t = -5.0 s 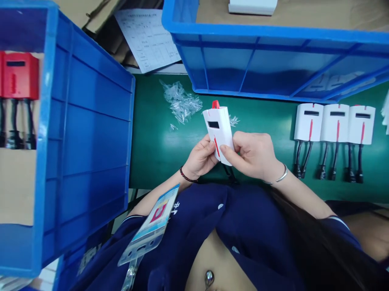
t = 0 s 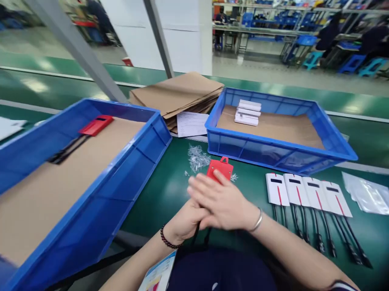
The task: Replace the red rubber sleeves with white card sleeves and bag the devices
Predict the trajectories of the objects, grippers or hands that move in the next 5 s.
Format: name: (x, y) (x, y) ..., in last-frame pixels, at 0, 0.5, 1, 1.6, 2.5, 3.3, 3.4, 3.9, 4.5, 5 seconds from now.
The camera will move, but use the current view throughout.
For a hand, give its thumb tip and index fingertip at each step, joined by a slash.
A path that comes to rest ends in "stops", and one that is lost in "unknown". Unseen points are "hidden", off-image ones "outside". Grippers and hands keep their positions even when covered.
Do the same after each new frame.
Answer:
red device with black cables: (220, 171) (208, 174) (213, 191) (208, 199) (219, 183) (217, 184) (216, 183) (215, 183) (195, 172) (265, 168)
left hand: (217, 214)/(219, 193) (208, 175)/(206, 168) (220, 202)/(222, 183) (216, 212)/(217, 189) (225, 194)/(227, 179) (226, 192)/(225, 178) (224, 191)/(222, 176) (225, 191)/(222, 176) (201, 170)/(203, 165) (260, 121)/(257, 128)
right hand: (203, 223)/(193, 182) (198, 200)/(205, 187) (229, 191)/(234, 181) (215, 197)/(213, 190) (225, 177)/(225, 180) (221, 178)/(222, 181) (225, 175)/(224, 177) (222, 178)/(223, 179) (229, 176)/(227, 180) (254, 186)/(245, 192)

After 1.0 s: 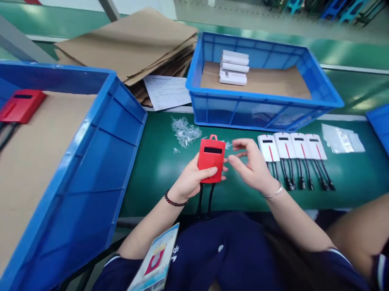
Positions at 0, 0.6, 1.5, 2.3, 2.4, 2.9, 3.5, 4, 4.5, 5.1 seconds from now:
red device with black cables: (211, 160) (207, 168) (215, 152) (213, 153) (211, 153) (210, 153) (187, 145) (261, 127) (292, 137) (284, 118)
white slotted sleeve front cover: hidden hidden hidden hidden hidden hidden hidden hidden (240, 63) (229, 151)
white plain sleeve back cover: hidden hidden hidden hidden hidden hidden hidden hidden (238, 59) (228, 147)
left hand: (222, 168)/(218, 151) (218, 178)/(214, 157) (223, 161)/(222, 146) (224, 159)/(220, 146) (222, 158)/(216, 144) (222, 158)/(216, 145) (193, 140)/(194, 136) (255, 68)/(250, 79) (231, 72)/(229, 63) (224, 155)/(213, 153)
right hand: (229, 156)/(232, 146) (215, 165)/(211, 158) (220, 145)/(221, 147) (217, 146)/(217, 149) (220, 142)/(220, 145) (217, 146)/(218, 147) (223, 144)/(222, 148) (254, 146)/(245, 154) (260, 144)/(252, 145) (233, 143)/(239, 129)

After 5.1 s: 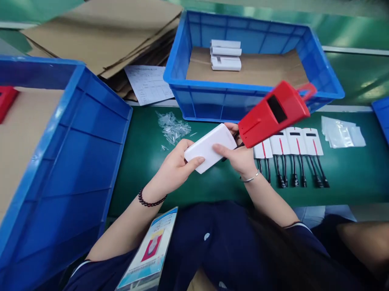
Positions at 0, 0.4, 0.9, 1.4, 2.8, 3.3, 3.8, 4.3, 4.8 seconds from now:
red device with black cables: (272, 115) (253, 120) (240, 125) (230, 143) (170, 151) (137, 147) (175, 151) (196, 151) (197, 150)
white slotted sleeve front cover: (211, 151) (195, 152) (192, 149) (184, 164) (192, 170) (193, 168) (214, 145) (197, 149) (199, 151)
white plain sleeve back cover: (210, 147) (195, 149) (192, 146) (184, 152) (164, 160) (147, 138) (167, 156) (176, 153) (187, 150)
left hand: (204, 156)/(195, 152) (186, 160)/(184, 156) (180, 154)/(175, 151) (178, 156)/(180, 152) (146, 149)/(177, 140) (137, 142)/(149, 138) (162, 141)/(187, 142) (179, 136)/(206, 136) (205, 155)/(209, 143)
right hand: (214, 143)/(224, 127) (218, 143)/(218, 141) (212, 145)/(214, 149) (200, 171)/(200, 161) (194, 175)/(190, 164) (192, 173)/(191, 155) (213, 135)/(217, 115) (198, 133)/(201, 127) (207, 127)/(206, 136)

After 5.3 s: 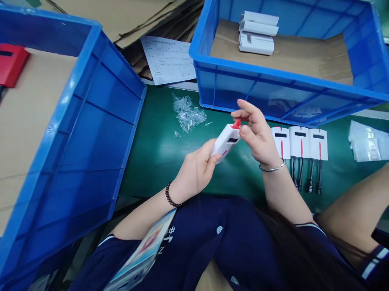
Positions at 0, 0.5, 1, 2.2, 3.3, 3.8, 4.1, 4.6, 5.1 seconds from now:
red device with black cables: (227, 140) (218, 148) (206, 139) (224, 143) (271, 143) stops
red device with black cables: (10, 65) (10, 65) (10, 65) (10, 65) (10, 65) outside outside (159, 131) (207, 126)
white slotted sleeve front cover: (227, 142) (218, 149) (206, 140) (224, 143) (271, 143) stops
left hand: (219, 154)/(223, 143) (211, 153)/(214, 142) (207, 146)/(207, 140) (220, 139)/(221, 140) (287, 102)/(285, 93) outside outside (177, 187)/(171, 159) (213, 161)/(209, 140)
right hand: (236, 130)/(232, 120) (227, 135)/(238, 146) (213, 155)/(226, 162) (234, 142)/(227, 144) unknown

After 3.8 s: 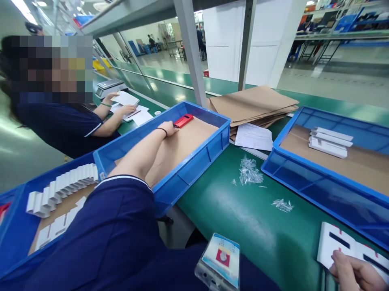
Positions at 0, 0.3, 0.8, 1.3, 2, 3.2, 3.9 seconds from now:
red device with black cables: (183, 121) (177, 109) (244, 182) (268, 190) (257, 193) (263, 217) (261, 214)
left hand: (182, 124)/(179, 123) (177, 116)/(176, 116) (245, 226)/(244, 203) (267, 223)/(266, 202) (269, 205)/(271, 200) (274, 233)/(272, 216) (271, 227)/(270, 214)

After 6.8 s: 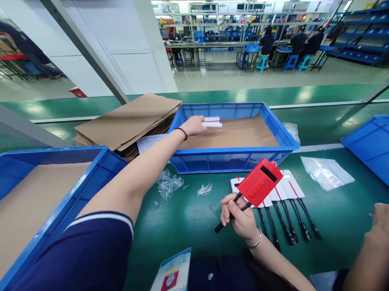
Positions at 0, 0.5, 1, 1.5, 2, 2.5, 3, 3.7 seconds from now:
red device with black cables: (260, 183) (258, 182) (225, 181) (216, 188) (220, 194) (187, 197) (158, 210) (132, 220)
white slotted sleeve front cover: (211, 125) (182, 194) (182, 215) (178, 218) (188, 215) (181, 228) (183, 227) (185, 225)
white plain sleeve back cover: (211, 124) (179, 192) (180, 214) (175, 213) (173, 243) (163, 241) (172, 233) (143, 210)
left hand: (209, 133)/(206, 128) (165, 197)/(169, 192) (167, 230)/(173, 218) (160, 223)/(163, 220) (155, 227)/(168, 220) (140, 233)/(165, 218) (148, 220)/(176, 201) (105, 223)/(140, 203)
right hand: (230, 202)/(223, 204) (219, 198)/(219, 192) (196, 213)/(200, 206) (193, 214)/(195, 212) (201, 229)/(201, 215) (191, 234)/(199, 232) (179, 232)/(178, 222) (179, 238)/(181, 215)

